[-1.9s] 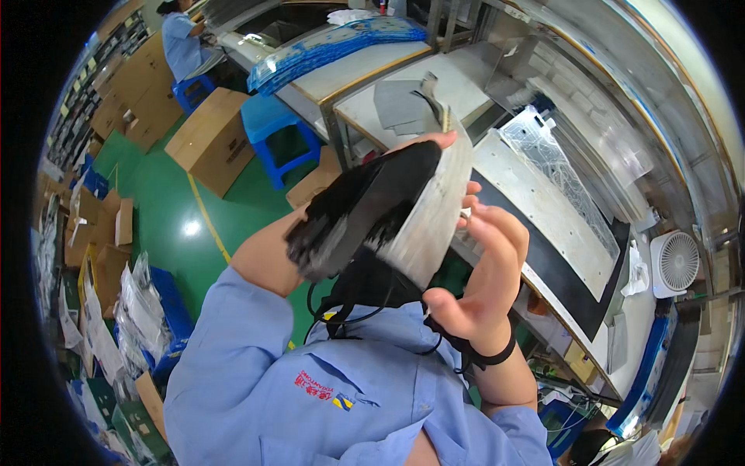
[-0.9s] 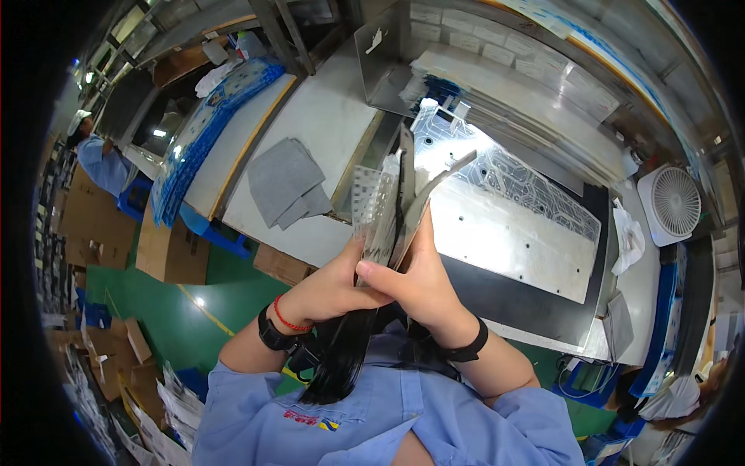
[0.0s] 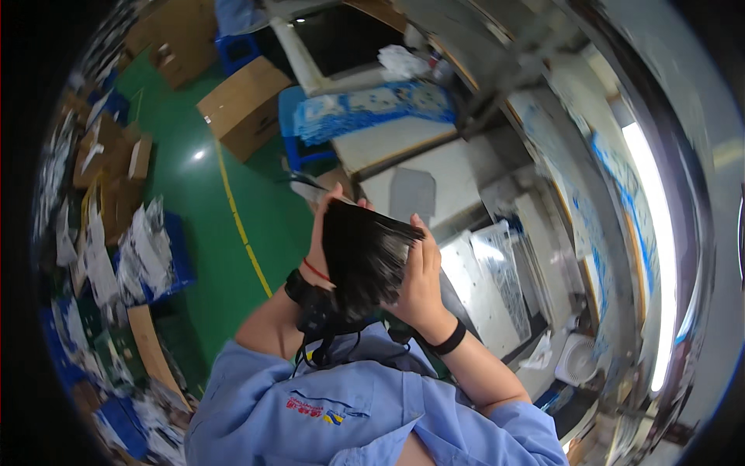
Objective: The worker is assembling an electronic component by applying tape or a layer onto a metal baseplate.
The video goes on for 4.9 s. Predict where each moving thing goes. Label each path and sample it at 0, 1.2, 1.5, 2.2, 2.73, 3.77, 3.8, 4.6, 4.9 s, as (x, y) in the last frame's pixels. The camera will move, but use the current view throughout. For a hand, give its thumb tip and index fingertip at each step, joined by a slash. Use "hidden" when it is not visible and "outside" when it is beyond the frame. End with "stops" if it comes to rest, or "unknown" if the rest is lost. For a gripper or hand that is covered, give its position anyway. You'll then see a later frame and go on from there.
stack of black and white film sheets: (361, 245) (66, 202) (70, 165) (72, 129) (100, 89) (93, 82) (94, 83) (100, 90) (98, 74)
left hand: (336, 189)/(365, 205) (58, 235)/(62, 214) (56, 208)/(71, 182) (64, 131)/(75, 116) (101, 80)/(105, 79) (91, 80)/(95, 79) (91, 82)/(94, 81) (95, 95)/(96, 93) (93, 77)/(95, 76)
right hand: (369, 283)/(412, 227) (75, 175)/(79, 164) (72, 159)/(72, 148) (82, 123)/(73, 122) (97, 81)/(107, 79) (126, 35)/(127, 38) (130, 31)/(130, 34) (124, 24)/(123, 25) (130, 15)/(130, 16)

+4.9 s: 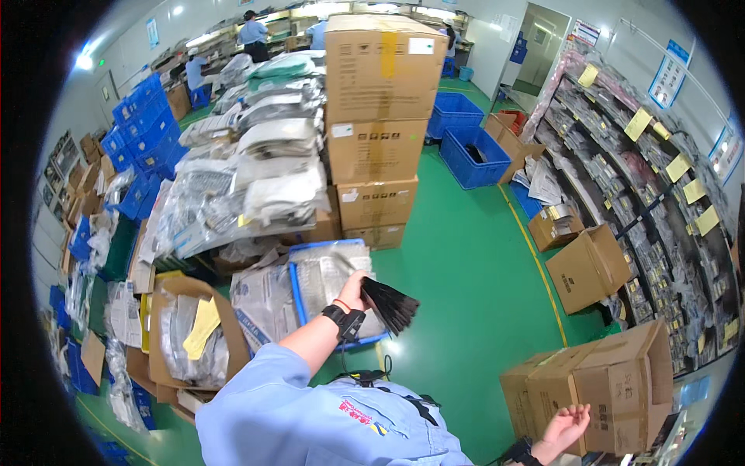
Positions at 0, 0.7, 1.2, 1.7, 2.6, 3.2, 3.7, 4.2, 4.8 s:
stack of black and white film sheets: (375, 294) (445, 229) (472, 122) (432, 94) (379, 54) (378, 36) (418, 38) (455, 55) (522, 70)
left hand: (368, 270)/(377, 275) (437, 213)/(441, 218) (468, 112)/(469, 115) (433, 89)/(432, 90) (373, 50)/(372, 52) (380, 35)/(379, 36) (420, 36)/(421, 38) (453, 51)/(456, 54) (521, 71)/(527, 70)
right hand: (591, 408)/(586, 409) (589, 181)/(587, 183) (565, 139)/(564, 141) (485, 68)/(485, 69) (438, 42)/(438, 42) (449, 43)/(449, 44) (469, 48)/(468, 48) (492, 51)/(492, 52) (521, 65)/(521, 65)

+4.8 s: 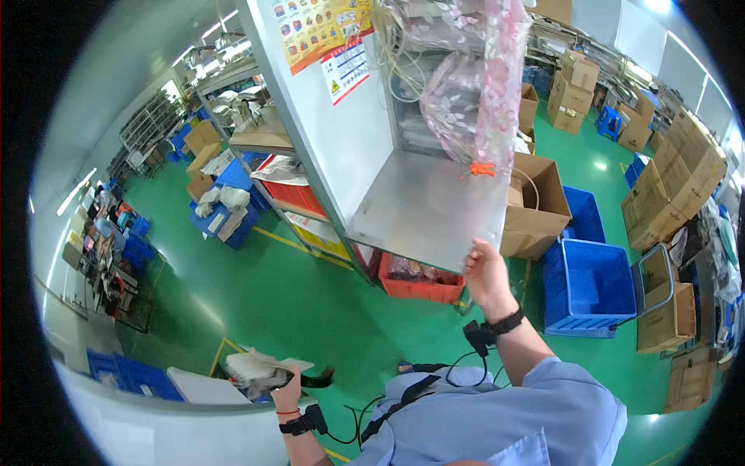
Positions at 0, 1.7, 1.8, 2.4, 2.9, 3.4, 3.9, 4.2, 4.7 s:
stack of black and white film sheets: (274, 373) (125, 380) (115, 376) (109, 390) (105, 394) (95, 375) (97, 363) (101, 357) (105, 387)
left hand: (291, 370)/(260, 352) (120, 372)/(121, 379) (113, 369)/(114, 376) (108, 389)/(109, 393) (102, 393)/(107, 404) (94, 369)/(95, 377) (96, 363)/(99, 365) (100, 358)/(102, 356) (101, 382)/(105, 385)
right hand: (478, 241)/(478, 246) (93, 267)/(93, 268) (92, 266)/(92, 266) (75, 308)/(75, 309) (69, 364)/(70, 366) unknown

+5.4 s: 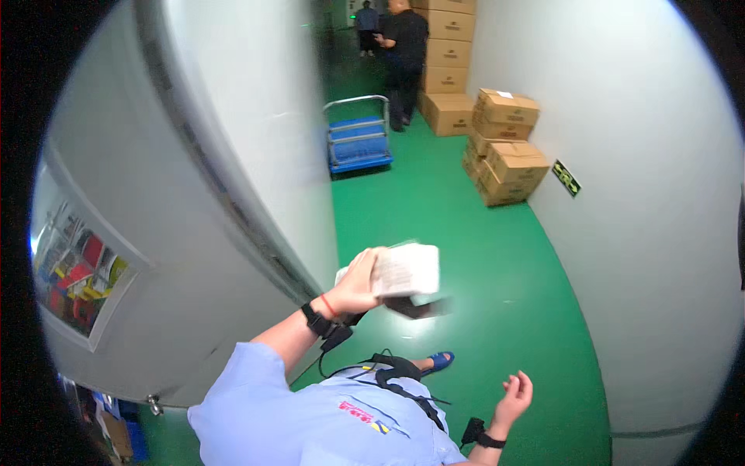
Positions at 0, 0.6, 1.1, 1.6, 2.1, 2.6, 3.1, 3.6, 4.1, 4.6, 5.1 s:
stack of black and white film sheets: (396, 277) (596, 298) (610, 288) (637, 390) (658, 430) hidden (721, 364) (719, 292) (698, 229) (673, 198) (670, 150)
left hand: (383, 290)/(387, 255) (594, 306)/(613, 301) (602, 300)/(622, 298) (659, 382)/(648, 398) (666, 427)/(658, 437) unknown
right hand: (516, 379)/(520, 372) outside outside unknown

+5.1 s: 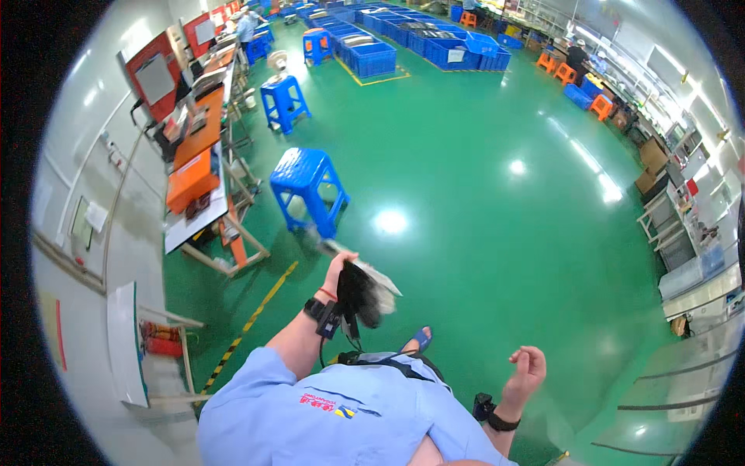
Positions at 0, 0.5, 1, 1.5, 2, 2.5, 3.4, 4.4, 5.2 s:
stack of black and white film sheets: (361, 283) (378, 182) (491, 93) (478, 84) (508, 54) (479, 78) (505, 53) (507, 23) (483, 4)
left hand: (354, 255)/(365, 262) (364, 171)/(368, 171) (487, 85)/(489, 87) (471, 79)/(475, 78) (505, 50)/(506, 52) (478, 75)/(477, 78) (508, 54)/(502, 53) (502, 20)/(504, 21) (480, 1)/(481, 2)
right hand: (525, 353)/(523, 350) (538, 149)/(537, 148) (567, 110)/(565, 110) (551, 68)/(550, 68) (557, 57)/(556, 59) (552, 45)/(551, 45) (553, 35)/(552, 35) (528, 17)/(528, 18) (493, 4)/(492, 4)

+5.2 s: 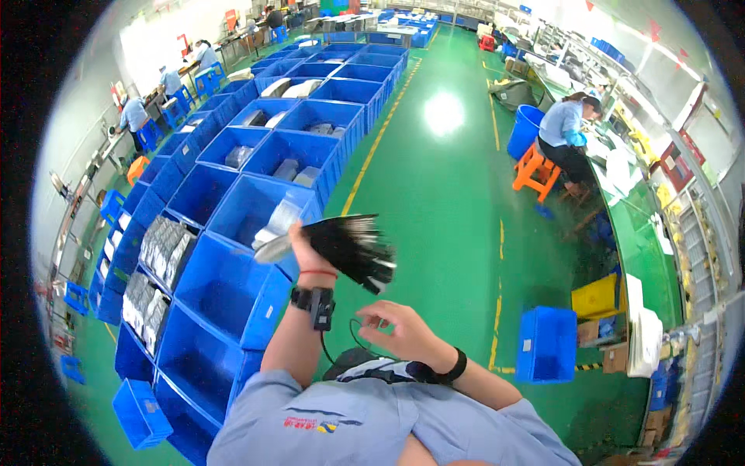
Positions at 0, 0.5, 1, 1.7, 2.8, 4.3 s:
stack of black and white film sheets: (332, 245) (386, 101) (425, 63) (437, 38) (440, 33) (463, 19)
left hand: (298, 220)/(330, 213) (369, 91)/(382, 93) (412, 52)/(420, 54) (433, 32)/(434, 34) (437, 29)/(438, 30) (461, 17)/(463, 18)
right hand: (361, 330)/(360, 312) (390, 131)/(393, 139) (429, 67)/(431, 74) (466, 44)/(465, 45) (480, 30)/(480, 30) (487, 17)/(486, 17)

